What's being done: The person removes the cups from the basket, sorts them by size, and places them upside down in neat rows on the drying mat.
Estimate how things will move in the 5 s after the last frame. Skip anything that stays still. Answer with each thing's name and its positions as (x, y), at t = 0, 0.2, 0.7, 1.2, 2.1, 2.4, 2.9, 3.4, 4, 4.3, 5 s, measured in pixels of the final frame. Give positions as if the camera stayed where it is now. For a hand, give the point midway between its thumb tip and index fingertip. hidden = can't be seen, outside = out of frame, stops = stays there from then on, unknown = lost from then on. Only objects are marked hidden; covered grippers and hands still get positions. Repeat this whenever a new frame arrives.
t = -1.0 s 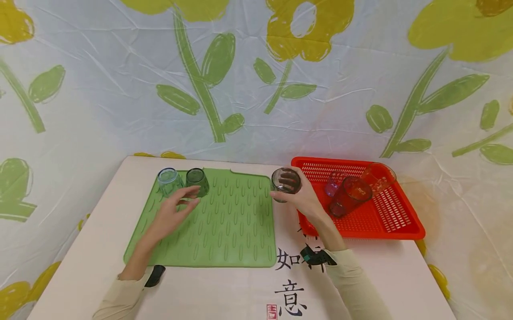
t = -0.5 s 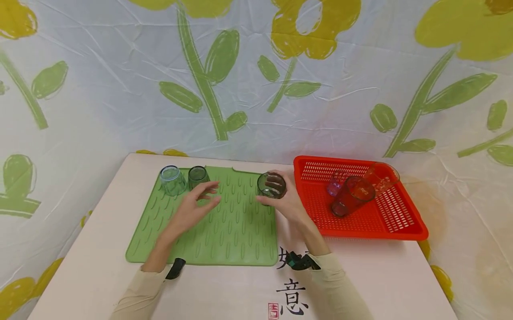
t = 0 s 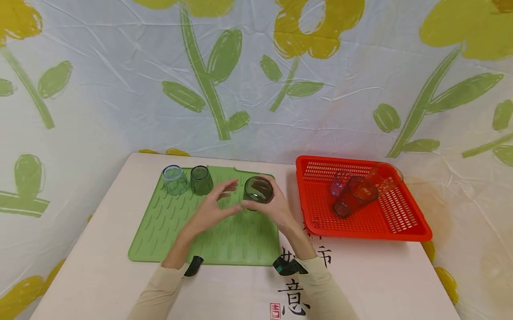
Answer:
small smoky gray glass: (258, 192) (252, 192) (246, 194) (245, 193) (242, 195) (244, 191) (244, 182) (240, 177) (235, 176) (232, 178) (227, 181)
left hand: (241, 194) (246, 196) (248, 197) (238, 191) (243, 192) (234, 191) (214, 192) (196, 196) (178, 201) (171, 202) (160, 204)
right hand: (250, 190) (246, 191) (247, 190) (249, 192) (238, 198) (238, 193) (239, 182) (236, 176) (231, 176) (228, 178) (224, 180)

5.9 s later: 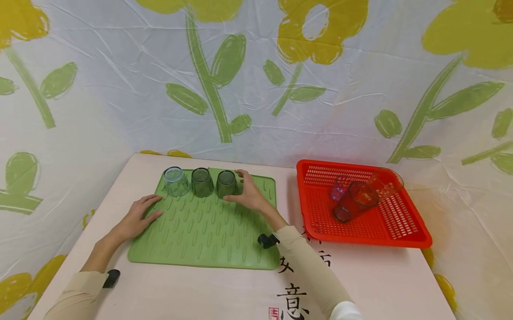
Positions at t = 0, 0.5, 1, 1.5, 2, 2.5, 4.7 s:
right hand: (231, 183) (242, 182) (258, 183) (284, 177) (310, 168) (323, 170) (341, 185)

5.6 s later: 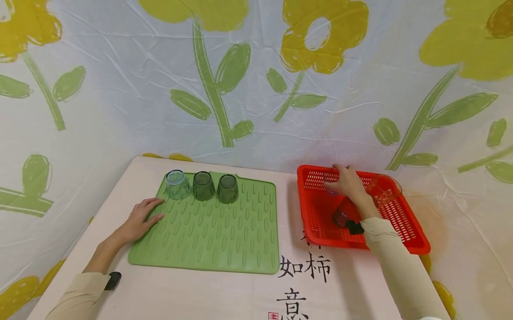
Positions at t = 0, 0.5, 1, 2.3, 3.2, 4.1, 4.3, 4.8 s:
small light blue glass: (333, 184) (330, 177) (325, 179) (285, 197) (255, 206) stops
left hand: (162, 209) (162, 209) (163, 210) (206, 204) (248, 211) (244, 206) (244, 204) (250, 202)
right hand: (331, 176) (328, 170) (320, 173) (277, 194) (247, 203) (258, 203) (256, 206) (253, 210)

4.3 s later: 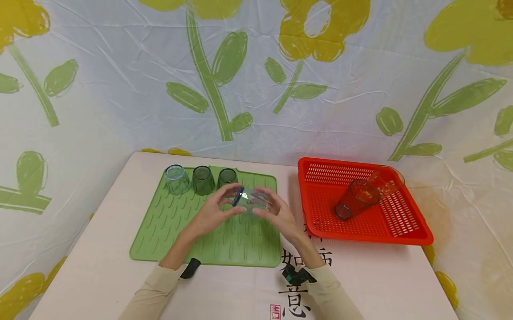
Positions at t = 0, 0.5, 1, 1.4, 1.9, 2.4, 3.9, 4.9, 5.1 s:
small light blue glass: (251, 200) (251, 200) (254, 202) (256, 196) (258, 189) (260, 184) (252, 185) stops
left hand: (243, 198) (250, 196) (253, 199) (239, 198) (216, 199) (193, 203) (161, 206) stops
right hand: (256, 200) (252, 204) (249, 205) (253, 195) (257, 186) (259, 181) (250, 183) (259, 187) (262, 186)

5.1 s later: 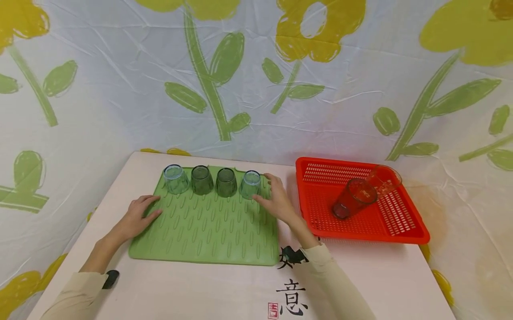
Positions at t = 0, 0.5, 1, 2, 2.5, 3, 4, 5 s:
tall smoky gray glass: (354, 198) (354, 198) (354, 198) (354, 198) (354, 198) (353, 197) (331, 184) (280, 190)
left hand: (159, 205) (159, 205) (159, 205) (159, 205) (159, 205) (159, 206) (160, 205) (187, 197)
right hand: (260, 185) (279, 182) (304, 182) (360, 187) (360, 192) (355, 188) (334, 176) (282, 183)

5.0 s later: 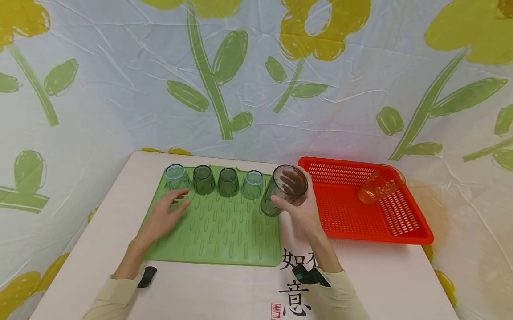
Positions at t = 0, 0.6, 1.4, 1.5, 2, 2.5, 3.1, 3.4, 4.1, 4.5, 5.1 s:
tall smoky gray glass: (284, 190) (256, 197) (244, 198) (243, 199) (235, 201) (228, 206) (220, 204) (210, 205) (195, 213) (191, 216) (190, 216)
left hand: (189, 197) (217, 196) (235, 207) (232, 207) (218, 196) (231, 200) (205, 193) (190, 194) (166, 196) (159, 198) (161, 202)
right hand: (285, 182) (257, 188) (253, 189) (254, 190) (247, 200) (226, 211) (213, 206) (204, 207) (188, 215) stops

